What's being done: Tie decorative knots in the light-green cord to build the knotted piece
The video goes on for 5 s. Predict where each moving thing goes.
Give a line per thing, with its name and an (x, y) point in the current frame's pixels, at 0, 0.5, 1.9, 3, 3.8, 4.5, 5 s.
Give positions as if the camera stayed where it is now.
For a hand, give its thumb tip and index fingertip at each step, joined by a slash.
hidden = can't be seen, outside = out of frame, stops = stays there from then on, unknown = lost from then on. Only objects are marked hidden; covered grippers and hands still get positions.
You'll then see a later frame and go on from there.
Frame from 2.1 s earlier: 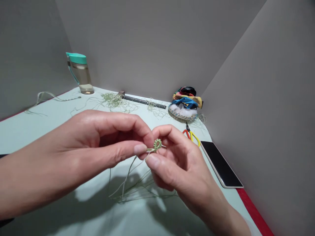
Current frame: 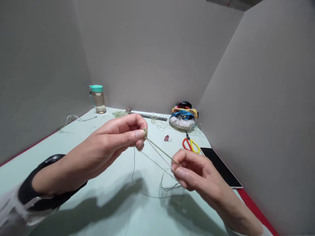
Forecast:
light-green knotted cord: (146, 134) (154, 146) (157, 157) (155, 156) (155, 150) (156, 148) (158, 154)
left hand: (148, 132)/(145, 137) (159, 145)/(152, 149) (157, 155)/(155, 170) (151, 159)/(150, 169) (154, 151)/(152, 159) (154, 150)/(153, 158) (156, 157)/(156, 169)

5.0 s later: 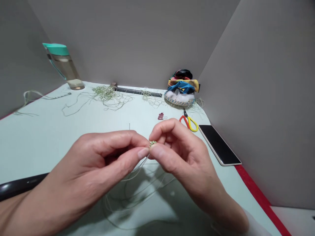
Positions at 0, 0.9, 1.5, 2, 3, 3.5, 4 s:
light-green knotted cord: (152, 144) (147, 156) (143, 152) (145, 146) (126, 132) (129, 131) (131, 131)
left hand: (150, 148)/(150, 164) (137, 156)/(147, 165) (139, 150)/(149, 157) (140, 148)/(144, 160) (129, 125)/(127, 133) (132, 122)/(133, 125) (136, 125)/(135, 128)
right hand: (140, 155)/(152, 145) (140, 147)/(155, 153) (142, 142)/(151, 152) (141, 144)/(148, 148) (123, 123)/(128, 129) (126, 121)/(128, 123) unknown

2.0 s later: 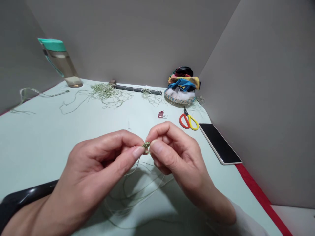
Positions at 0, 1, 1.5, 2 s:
light-green knotted cord: (147, 146) (127, 130) (129, 130) (131, 130)
left hand: (141, 147)/(146, 159) (129, 123)/(128, 131) (132, 120)/(133, 124) (137, 124)/(135, 126)
right hand: (143, 143)/(150, 147) (123, 121)/(128, 127) (126, 119)/(128, 121) unknown

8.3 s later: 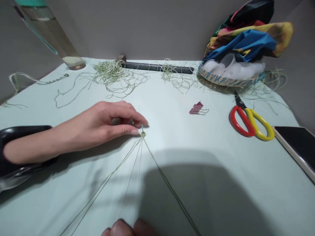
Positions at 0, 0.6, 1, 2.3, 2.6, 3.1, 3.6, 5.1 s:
light-green knotted cord: (143, 136) (142, 139) (141, 138) (141, 139) (140, 138) (140, 139) (140, 142) (136, 150)
left hand: (140, 129)/(146, 129) (144, 131)/(144, 136) (139, 131)/(135, 135) (131, 163)/(130, 149) (132, 164)/(130, 149) (135, 162)/(132, 147) (135, 166)/(133, 154) (139, 175)/(131, 186)

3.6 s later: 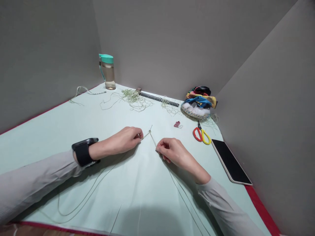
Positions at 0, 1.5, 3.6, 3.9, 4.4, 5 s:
left hand: (147, 142)/(144, 139) (149, 145)/(143, 152) (137, 135)/(138, 140) (151, 146)/(148, 149) (145, 150)/(140, 159) (147, 150)/(138, 157)
right hand: (152, 149)/(154, 147) (150, 145)/(156, 151) (146, 150)/(152, 153) (145, 146)/(151, 152) (146, 147)/(149, 150) (190, 140)/(185, 142)

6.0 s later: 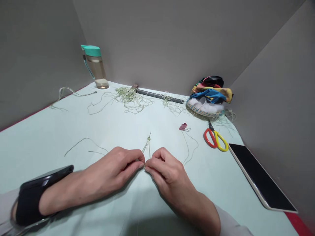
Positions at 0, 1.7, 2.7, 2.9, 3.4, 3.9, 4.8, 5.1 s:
right hand: (148, 165)/(145, 175) (147, 164)/(143, 168) (145, 166)/(137, 171) (145, 163)/(140, 169) (146, 160)/(143, 165) (147, 160)/(144, 165) (147, 162)/(143, 166) (142, 165)/(139, 167)

